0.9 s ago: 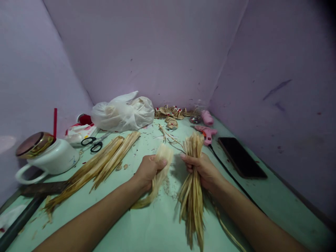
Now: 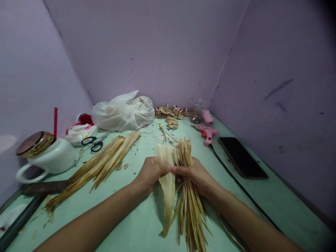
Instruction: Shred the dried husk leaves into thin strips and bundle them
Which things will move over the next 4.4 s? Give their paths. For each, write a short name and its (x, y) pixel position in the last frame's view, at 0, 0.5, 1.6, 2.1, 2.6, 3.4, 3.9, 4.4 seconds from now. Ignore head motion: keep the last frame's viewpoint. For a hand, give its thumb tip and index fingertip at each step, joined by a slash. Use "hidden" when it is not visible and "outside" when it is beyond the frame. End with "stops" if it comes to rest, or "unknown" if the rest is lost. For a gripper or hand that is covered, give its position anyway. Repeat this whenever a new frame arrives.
bundle of thin husk strips: (188, 192) (187, 194) (245, 182) (214, 184) (190, 193) (188, 191) (218, 183) (241, 183)
short pale husk leaf: (167, 185) (166, 186) (165, 174) (164, 178) (169, 185) (168, 186) (162, 165) (159, 173)
left hand: (176, 167)/(173, 165) (177, 172)/(175, 174) (168, 163)/(162, 163) (172, 165)/(168, 164) (179, 174)/(177, 172) (176, 170)/(173, 173) (166, 159)/(161, 161) (167, 159)/(162, 162)
right hand: (171, 168)/(176, 165) (173, 175)/(173, 170) (232, 136)/(217, 142) (199, 152)/(198, 150) (171, 168)/(175, 166) (175, 170)/(175, 165) (205, 152)/(203, 146) (199, 146)/(195, 143)

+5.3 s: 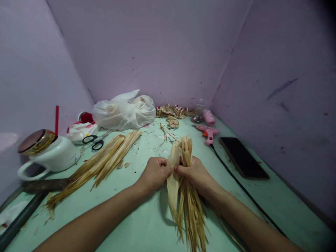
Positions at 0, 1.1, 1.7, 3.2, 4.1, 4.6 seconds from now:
bundle of thin husk strips: (189, 192) hidden (192, 193) (185, 185) (187, 189) (189, 188)
short pale husk leaf: (173, 183) (161, 173) (173, 184) hidden hidden hidden
long tan husk leaf: (86, 172) (86, 172) (86, 172) (143, 180) (165, 189) (165, 190)
left hand: (175, 169)/(171, 174) (166, 157)/(163, 161) (177, 168)/(175, 168) (155, 147)/(153, 149) (168, 171)/(176, 160) (179, 165)/(179, 163)

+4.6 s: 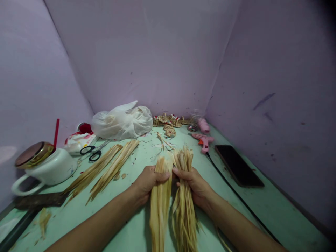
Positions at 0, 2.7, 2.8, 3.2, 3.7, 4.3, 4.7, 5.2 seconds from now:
bundle of thin husk strips: (184, 199) hidden (191, 200) (185, 202) (186, 202) (184, 201) stops
long tan husk leaf: (161, 202) (149, 204) (150, 204) (148, 205) (153, 204) stops
left hand: (174, 175)/(175, 173) (166, 168)/(165, 169) (168, 169)/(166, 170) (170, 175)/(169, 175) (168, 164)/(167, 167) (163, 178)/(168, 171) (173, 179)/(175, 173) (174, 179)/(170, 177)

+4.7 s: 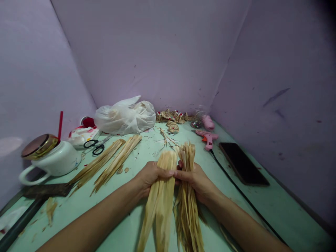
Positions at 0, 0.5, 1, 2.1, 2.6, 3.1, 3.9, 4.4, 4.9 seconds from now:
bundle of thin husk strips: (187, 197) (187, 198) (185, 199) (204, 192) hidden hidden (188, 199) (222, 190) (232, 186)
long tan husk leaf: (161, 199) (161, 199) (163, 200) (154, 187) (138, 190) (156, 191) (161, 197) (142, 190) (142, 192)
left hand: (177, 174)/(179, 169) (179, 174)/(175, 172) (174, 179)/(174, 179) (167, 166)/(163, 163) (161, 163)/(155, 161) (172, 169)/(170, 167) (175, 177)/(173, 174) (161, 163)/(156, 162) (161, 163)/(159, 160)
right hand: (172, 174)/(180, 168) (172, 173)/(174, 170) (172, 178)/(171, 170) (189, 165)/(191, 159) unknown

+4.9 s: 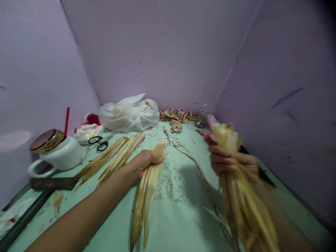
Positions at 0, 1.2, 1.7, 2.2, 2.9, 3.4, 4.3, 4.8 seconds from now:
bundle of thin husk strips: (239, 188) (198, 197) (226, 194) (258, 190) (196, 197) (195, 196) (204, 183) (208, 184)
long tan husk leaf: (145, 189) (155, 191) (146, 183) (141, 185) (156, 193) (156, 194) (134, 167) (102, 154)
left hand: (165, 161)/(162, 159) (177, 166)/(172, 166) (158, 152)/(155, 152) (162, 152)/(158, 156) (180, 176)/(176, 174) (182, 173)/(174, 174) (152, 140)/(149, 140) (106, 112)/(110, 115)
right hand: (217, 150)/(207, 141) (186, 166)/(190, 161) unknown

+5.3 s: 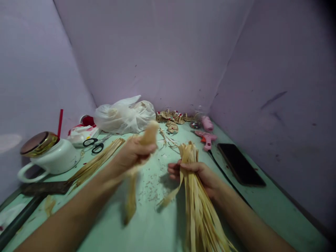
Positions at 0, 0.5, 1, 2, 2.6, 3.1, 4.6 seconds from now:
bundle of thin husk strips: (196, 195) (192, 198) (187, 197) (186, 197) (187, 197) (185, 197) (247, 185)
long tan husk leaf: (126, 176) (152, 192) (160, 198) (161, 200) (162, 199) (163, 199) (151, 182)
right hand: (180, 166)/(177, 163) (174, 171)/(174, 168) (173, 169)/(177, 167) (173, 167)/(175, 167) (174, 169)/(178, 167) (171, 173)/(174, 167) (231, 142)/(221, 145)

